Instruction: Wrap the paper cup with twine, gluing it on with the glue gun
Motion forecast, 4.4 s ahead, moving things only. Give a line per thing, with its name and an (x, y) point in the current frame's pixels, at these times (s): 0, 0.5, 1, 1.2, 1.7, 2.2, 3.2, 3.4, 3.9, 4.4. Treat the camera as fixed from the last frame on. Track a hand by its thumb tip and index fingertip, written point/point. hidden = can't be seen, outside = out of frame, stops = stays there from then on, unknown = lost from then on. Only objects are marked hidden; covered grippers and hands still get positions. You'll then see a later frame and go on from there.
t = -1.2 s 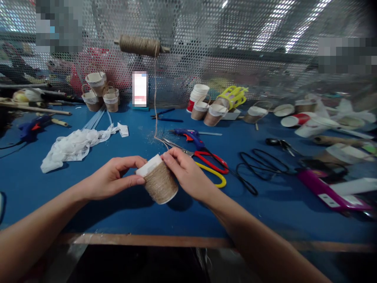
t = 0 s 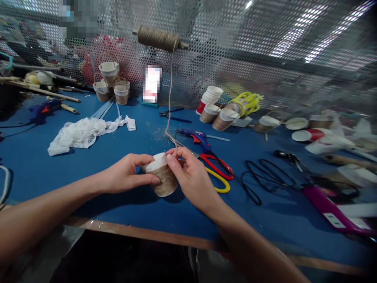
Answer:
twine-wrapped paper cup: (163, 175) (163, 176) (175, 161) (173, 164) (161, 169) (159, 166) (164, 160) (163, 161) (162, 162) (160, 163)
blue hot glue gun: (199, 138) (199, 138) (199, 138) (199, 138) (199, 138) (199, 138) (203, 133) (209, 141) (206, 161) (202, 165)
jute twine strand: (168, 124) (167, 124) (168, 117) (163, 115) (161, 120) (162, 117) (165, 114) stops
left hand: (160, 180)/(158, 178) (159, 181)/(160, 178) (137, 131)/(139, 136) (135, 128)/(134, 150) (162, 171)/(157, 169) (157, 169)/(152, 173) (153, 163)/(150, 166) (152, 163)/(152, 164) stops
right hand: (168, 156)/(169, 161) (167, 155)/(168, 162) (176, 144)/(161, 148) (176, 142)/(169, 151) (163, 158)/(166, 159) (163, 160)/(167, 156) (199, 144)/(200, 140) (198, 153)/(193, 151) (192, 168)/(193, 175) (189, 173)/(188, 173)

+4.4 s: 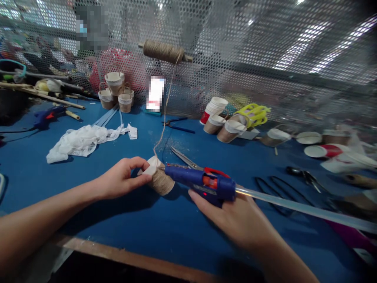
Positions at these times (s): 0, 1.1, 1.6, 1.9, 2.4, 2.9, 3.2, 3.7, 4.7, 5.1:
blue hot glue gun: (205, 182) (205, 187) (206, 186) (206, 186) (209, 180) (209, 178) (208, 176) (205, 184) (208, 175) (204, 171)
left hand: (152, 176)/(153, 177) (152, 176)/(159, 168) (151, 176)/(160, 167) (151, 176)/(159, 166) (150, 178)/(157, 166) (150, 178)/(157, 166) (150, 178)/(157, 166) (151, 178)/(161, 168) (150, 178)/(158, 165) (149, 177)/(157, 165)
right hand: (192, 192)/(189, 191) (196, 190)/(193, 198) (196, 191)/(192, 195) (196, 191)/(193, 199) (195, 188)/(209, 207) (194, 187)/(213, 211) (194, 183)/(211, 204) (192, 193)/(202, 209) (194, 183)/(210, 205) (191, 181)/(206, 196)

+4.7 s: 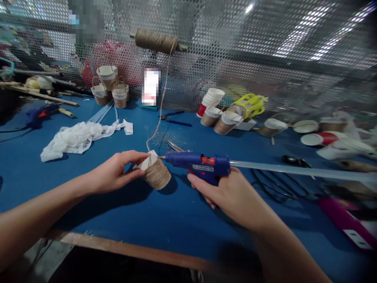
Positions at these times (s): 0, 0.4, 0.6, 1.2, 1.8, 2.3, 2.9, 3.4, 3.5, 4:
blue hot glue gun: (201, 165) (199, 162) (200, 163) (201, 168) (193, 176) (198, 163) (206, 137) (193, 138) (197, 144) (197, 144)
right hand: (188, 174)/(204, 194) (185, 172)/(200, 186) (186, 173)/(199, 186) (186, 178)/(199, 196) (184, 186)/(185, 190) (185, 173)/(200, 187) (198, 144)/(200, 150) (192, 135)/(198, 143) (185, 133)/(188, 141) (157, 145)/(159, 149)

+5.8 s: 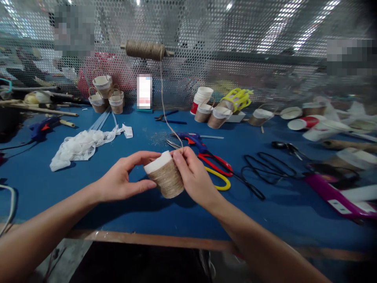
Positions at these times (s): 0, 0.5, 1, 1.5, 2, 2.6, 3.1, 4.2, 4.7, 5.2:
twine-wrapped paper cup: (166, 175) (162, 180) (164, 180) (166, 176) (160, 175) (163, 178) (177, 218) (186, 264) (168, 163) (160, 154)
jute twine strand: (166, 119) (166, 125) (167, 125) (164, 123) (164, 123) (164, 119) (163, 118) hidden (134, 114) (134, 114)
left hand: (154, 183)/(160, 157) (161, 182)/(157, 183) (160, 186)/(158, 183) (161, 189)/(159, 161) (147, 157)/(146, 163) (159, 175)/(154, 179) (171, 213)/(162, 212) (158, 233)/(152, 217) (152, 154)/(147, 158) (155, 150)/(146, 158)
right hand: (174, 152)/(175, 161) (168, 161)/(169, 165) (167, 159)/(167, 163) (170, 150)/(173, 160) (167, 159)/(169, 163) (162, 166)/(162, 167) (164, 98)/(162, 100) unknown

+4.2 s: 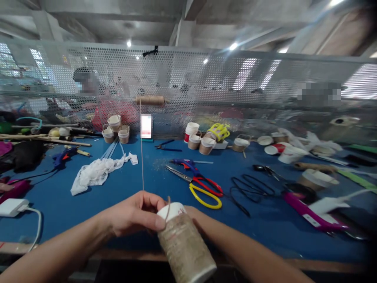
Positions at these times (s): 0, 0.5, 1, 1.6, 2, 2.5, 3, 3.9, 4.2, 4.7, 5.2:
twine-wrapped paper cup: (185, 245) (170, 184) (163, 178) (166, 191) (163, 187) (161, 187) stops
blue hot glue gun: (188, 165) (187, 164) (186, 164) (191, 161) (192, 174) (194, 183) (189, 187) (187, 184) (187, 183) (188, 188) (188, 189)
left hand: (167, 225)/(162, 221) (159, 177)/(155, 181) (159, 175)/(151, 182) (162, 186)/(156, 191) (159, 183)/(152, 189) (156, 184)/(151, 189) stops

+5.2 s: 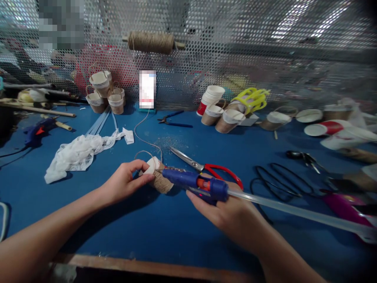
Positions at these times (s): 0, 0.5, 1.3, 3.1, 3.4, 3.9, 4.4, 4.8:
blue hot glue gun: (199, 186) (201, 181) (203, 179) (199, 183) (198, 187) (202, 172) stops
right hand: (207, 194)/(184, 194) (213, 192)/(186, 188) (211, 193)/(189, 187) (202, 195)/(184, 191) (211, 197)/(187, 194) (191, 182)/(203, 195) (191, 188)/(200, 200) (192, 183)/(203, 199)

